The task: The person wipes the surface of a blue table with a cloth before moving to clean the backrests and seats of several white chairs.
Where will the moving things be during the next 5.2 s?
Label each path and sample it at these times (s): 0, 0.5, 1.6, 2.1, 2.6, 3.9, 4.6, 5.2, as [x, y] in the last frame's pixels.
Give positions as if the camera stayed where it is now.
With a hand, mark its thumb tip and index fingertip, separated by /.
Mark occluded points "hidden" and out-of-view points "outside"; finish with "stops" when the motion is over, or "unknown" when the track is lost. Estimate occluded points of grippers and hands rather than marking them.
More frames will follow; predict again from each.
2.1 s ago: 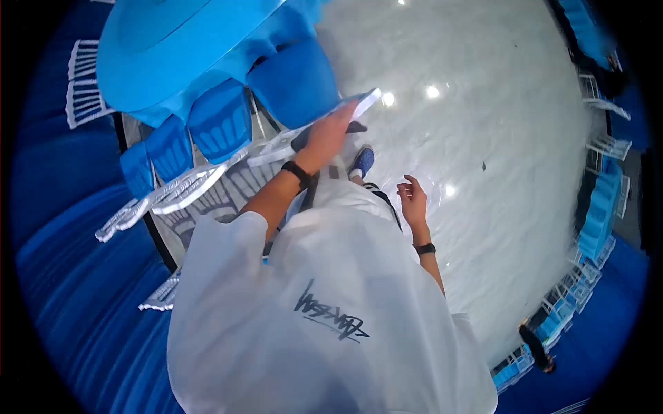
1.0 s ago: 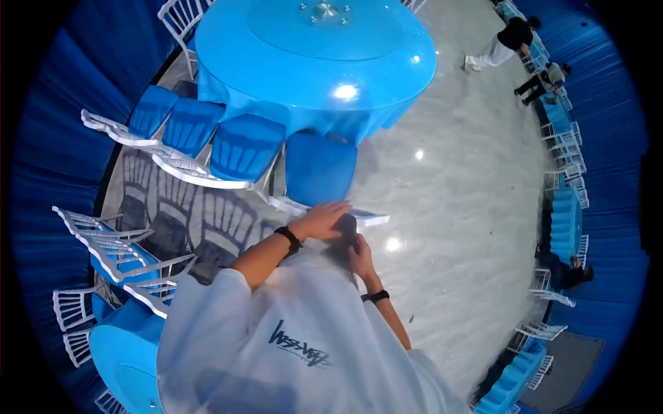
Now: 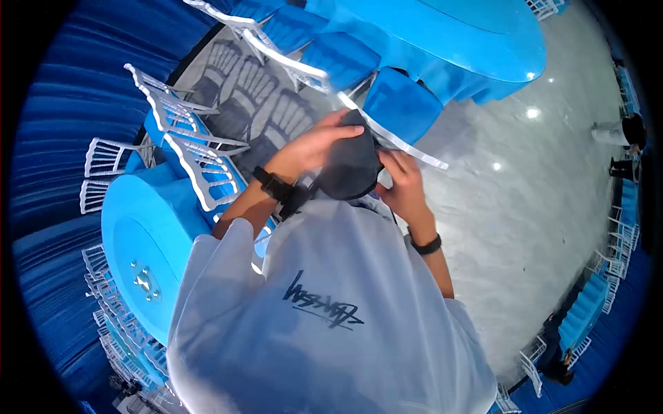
blue and dark gray cleaning cloth: [350, 160] [370, 190] [391, 134] [388, 136] [387, 138] [314, 369] [329, 339] [334, 350]
left hand: [362, 129]/[364, 118] [362, 191]/[365, 156] [360, 89]/[367, 77] [367, 135]/[383, 122] [370, 131]/[375, 131] [383, 225]/[388, 219] [461, 338]/[460, 336] [398, 397]/[398, 397]
right hand: [380, 176]/[380, 156] [370, 182]/[369, 176] [443, 136]/[445, 117] [399, 151]/[404, 147] [400, 154]/[401, 149] [318, 379]/[317, 372] [321, 346]/[318, 340] [331, 354]/[330, 347]

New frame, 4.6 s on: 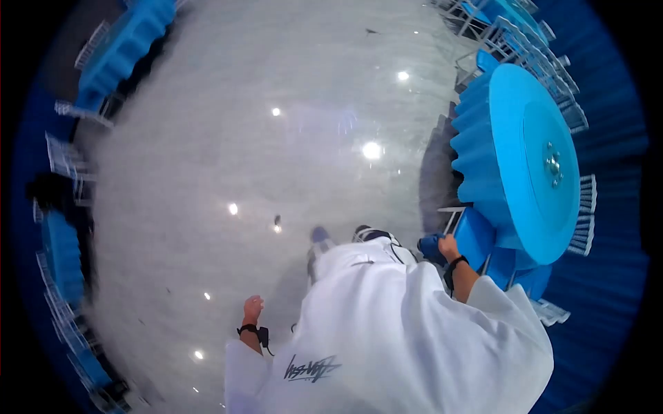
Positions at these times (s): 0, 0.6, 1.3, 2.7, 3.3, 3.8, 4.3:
blue and dark gray cleaning cloth: [432, 247] [403, 207] [393, 115] [463, 38] [481, 31] [496, 25] [490, 16]
left hand: [261, 296]/[261, 294] [271, 158]/[261, 146] [242, 118]/[232, 123] [448, 23]/[453, 25] [487, 30]/[485, 31] [491, 19]/[488, 18] [479, 8]/[483, 10]
right hand: [440, 238]/[442, 241] [406, 201]/[407, 206] [400, 114]/[406, 118] [463, 39]/[464, 40] [485, 40]/[494, 45] [501, 31]/[501, 29] [497, 21]/[498, 25]

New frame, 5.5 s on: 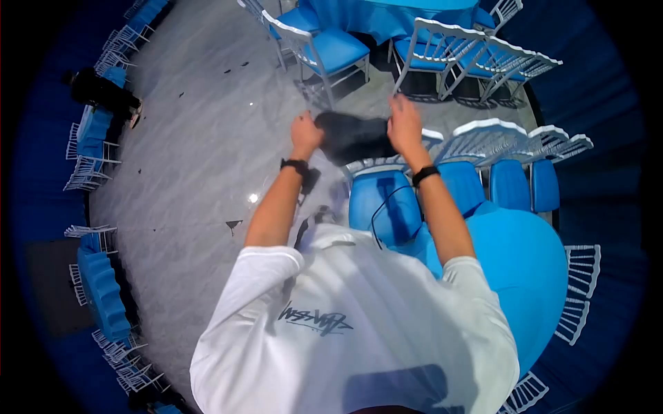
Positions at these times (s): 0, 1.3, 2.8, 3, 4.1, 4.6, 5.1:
blue and dark gray cleaning cloth: [354, 137] [353, 133] [361, 139] [362, 139] [428, 138] [432, 136] [438, 140]
left hand: [319, 132]/[313, 114] [345, 136]/[344, 134] [351, 144]/[348, 144] [352, 146]/[349, 147] [412, 139]/[414, 130] [428, 141]/[429, 132] [427, 141]/[442, 130]
right hand: [391, 121]/[389, 104] [359, 131]/[359, 130] [359, 142]/[358, 140] [360, 145]/[361, 142] [431, 144]/[438, 132] [430, 142]/[442, 132] [433, 151]/[453, 137]

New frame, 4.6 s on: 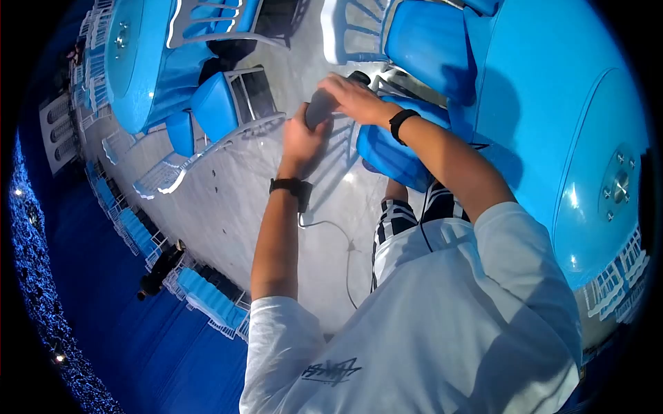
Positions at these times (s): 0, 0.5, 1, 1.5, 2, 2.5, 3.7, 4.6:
blue and dark gray cleaning cloth: [323, 106] [332, 103] [400, 187] [423, 103] [380, 54] [392, 55] [317, 105] [335, 284]
left hand: [329, 120]/[316, 109] [328, 121]/[317, 92] [398, 193]/[390, 189] [340, 127]/[326, 102] [335, 104]/[323, 99] [330, 104]/[317, 101] [320, 116]/[290, 101] [368, 359]/[363, 362]
right hand: [334, 108]/[321, 88] [348, 112]/[334, 78] [408, 177]/[400, 174] [438, 109]/[435, 103] [381, 54]/[383, 53] [391, 67]/[390, 62] [332, 121]/[311, 104] [330, 281]/[334, 279]

